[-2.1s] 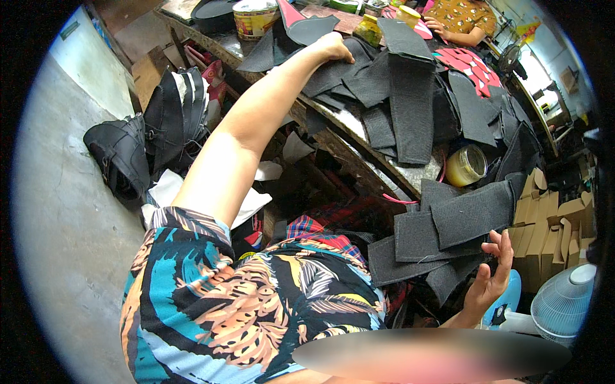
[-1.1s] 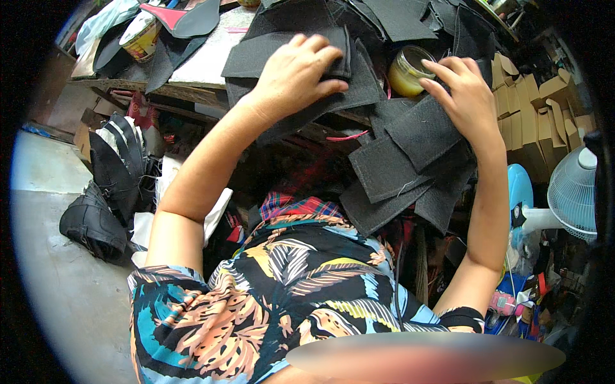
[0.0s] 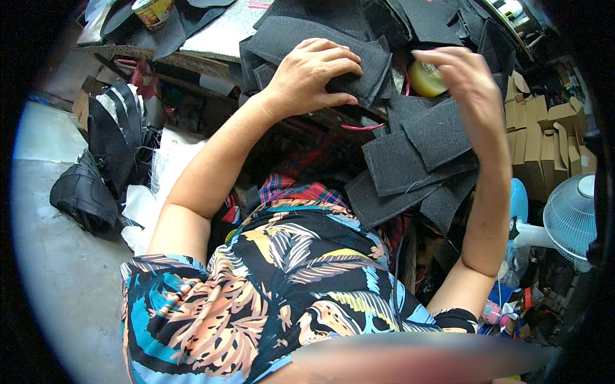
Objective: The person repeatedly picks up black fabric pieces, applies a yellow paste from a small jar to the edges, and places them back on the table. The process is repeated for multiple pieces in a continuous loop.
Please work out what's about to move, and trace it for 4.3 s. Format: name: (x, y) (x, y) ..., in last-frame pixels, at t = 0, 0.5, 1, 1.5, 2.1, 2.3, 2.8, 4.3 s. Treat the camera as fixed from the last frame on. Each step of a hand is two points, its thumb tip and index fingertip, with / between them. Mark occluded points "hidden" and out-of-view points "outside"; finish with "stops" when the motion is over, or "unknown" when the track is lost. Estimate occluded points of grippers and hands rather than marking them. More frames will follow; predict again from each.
black fabric piece: (312, 53) (313, 53) (316, 54) (318, 54) (330, 8) outside (396, 51) (329, 142)
thin glue applicator stick: hidden hidden hidden (425, 62) (443, 77) hidden hidden hidden
left hand: (351, 99)/(357, 69) (354, 97)/(359, 69) (354, 93)/(357, 67) (336, 80)/(354, 66) (318, 11)/outside outside (368, 43)/(370, 30) (343, 75)/(351, 80)
right hand: (444, 70)/(423, 55) (384, 82)/(388, 66) (359, 143)/(368, 112) (411, 66)/(440, 76) (447, 88)/(455, 79) (455, 109)/(496, 24) (439, 81)/(511, 33) (397, 130)/(395, 59)

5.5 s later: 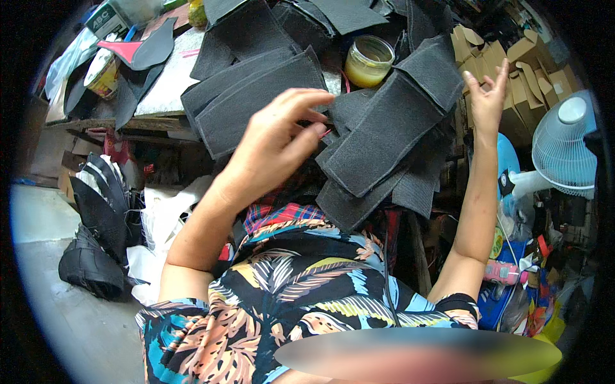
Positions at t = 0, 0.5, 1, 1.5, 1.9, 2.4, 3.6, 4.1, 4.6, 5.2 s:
black fabric piece: (261, 101) (252, 97) (247, 103) stops
left hand: (317, 129)/(329, 96) (279, 112)/(284, 91) (271, 114)/(274, 99) (278, 117)/(285, 95) (276, 122)/(287, 93) (282, 121)/(287, 93) (287, 112)/(288, 85) stops
right hand: (461, 66)/(503, 53) (363, 42)/(354, 37) (393, 23)/(395, 24) (342, 87)/(328, 68) (334, 81)/(307, 61) (328, 75)/(310, 53) (303, 108)/(310, 80) (300, 90)/(309, 66) (297, 88)/(307, 61) (338, 86)/(347, 75)

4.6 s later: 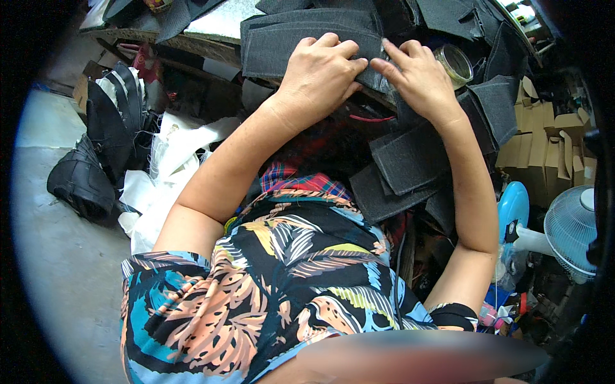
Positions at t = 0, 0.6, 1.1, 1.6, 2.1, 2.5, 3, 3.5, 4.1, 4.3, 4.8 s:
black fabric piece: (317, 56) (319, 56) (320, 56) (320, 55) (287, 8) (377, 71) (377, 82) (358, 132) (347, 140) (346, 120) (348, 107)
thin glue applicator stick: hidden hidden (445, 58) (464, 60) hidden hidden hidden hidden hidden hidden hidden
left hand: (352, 84)/(364, 60) (354, 84)/(366, 62) (355, 86)/(366, 62) (358, 82)/(364, 61) outside (338, 23)/outside (382, 72)/(380, 56) (380, 107)/(394, 68) (363, 109)/(391, 70) (350, 84)/(375, 47) (348, 69)/(367, 45)
right hand: (373, 64)/(388, 43) (425, 81)/(430, 74) (433, 66)/(460, 76) (486, 56)/(479, 48) (462, 114)/(459, 33) (429, 67)/(505, 18) (406, 89)/(474, 29) (397, 93)/(398, 51) (398, 104)/(393, 58) (408, 112)/(407, 68) (412, 126)/(421, 69)

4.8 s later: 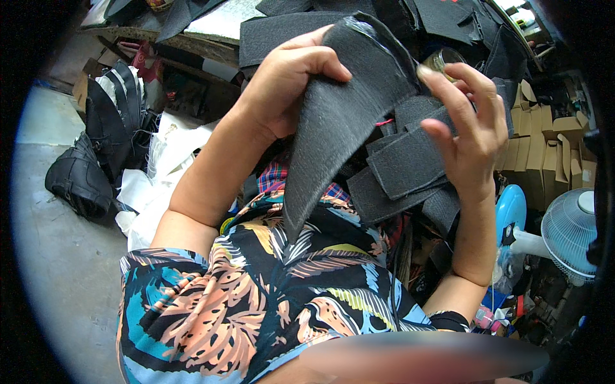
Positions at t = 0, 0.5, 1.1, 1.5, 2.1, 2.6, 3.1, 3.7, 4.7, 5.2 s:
black fabric piece: (344, 108) (343, 99) (337, 90) (341, 85) (357, 142) (354, 142) (343, 106) (205, 43) outside (256, 8)
black fabric piece: (283, 34) (283, 34) (283, 34) (283, 34) (283, 34) (283, 34) (283, 34) (283, 34) (283, 34) (308, 42)
left hand: (345, 69)/(364, 46) (331, 56)/(351, 36) (323, 62)/(349, 48) (333, 57)/(364, 49) (373, 114)/(401, 95) (367, 122)/(402, 86) (350, 74)/(370, 32) (192, 48)/outside outside (339, 63)/(342, 45)
right hand: (407, 126)/(417, 70) (407, 142)/(410, 76) (455, 152)/(441, 63) (461, 149)/(442, 60) (446, 107)/(417, 59) (470, 147)/(428, 64) (448, 135)/(419, 91) (493, 129)/(454, 85) (462, 62)/(467, 57) (424, 85)/(454, 78)

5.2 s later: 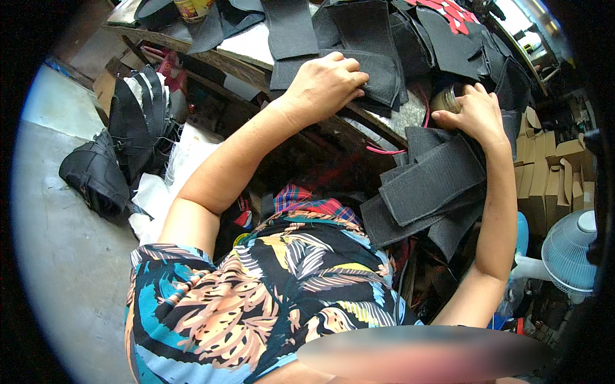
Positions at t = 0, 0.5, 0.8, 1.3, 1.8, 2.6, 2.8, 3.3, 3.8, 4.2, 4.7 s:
black fabric piece: (336, 77) (340, 89) (346, 91) stops
left hand: (359, 95)/(363, 78) (364, 106)/(373, 94) (362, 113)/(380, 93) stops
right hand: (435, 118)/(462, 111) (461, 104)/(478, 109) (476, 113)/(489, 82) (407, 109)/(402, 87) (404, 143)/(398, 121) (386, 165)/(394, 141) (388, 146)/(398, 117) (383, 132)/(398, 109) (388, 114)/(403, 96) (388, 106)/(404, 85) (373, 165)/(392, 136)

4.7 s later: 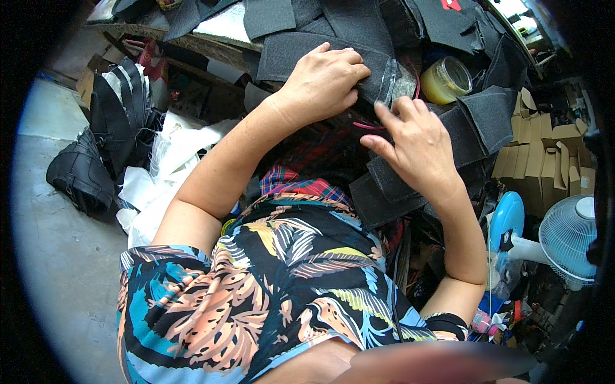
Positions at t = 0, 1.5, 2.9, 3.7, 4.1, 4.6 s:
black fabric piece: (327, 63) (330, 67) (404, 113) (346, 148) (341, 148) (332, 131)
left hand: (352, 87)/(364, 71) (347, 100)/(368, 70) (385, 83)/(369, 67) (383, 106)/(394, 104) (378, 103)/(385, 103) (349, 75)/(362, 77)
right hand: (362, 141)/(382, 111) (469, 59)/(476, 60) (430, 111)/(494, 55) (401, 122)/(410, 68) (396, 132)/(403, 73) (408, 149)/(412, 78)

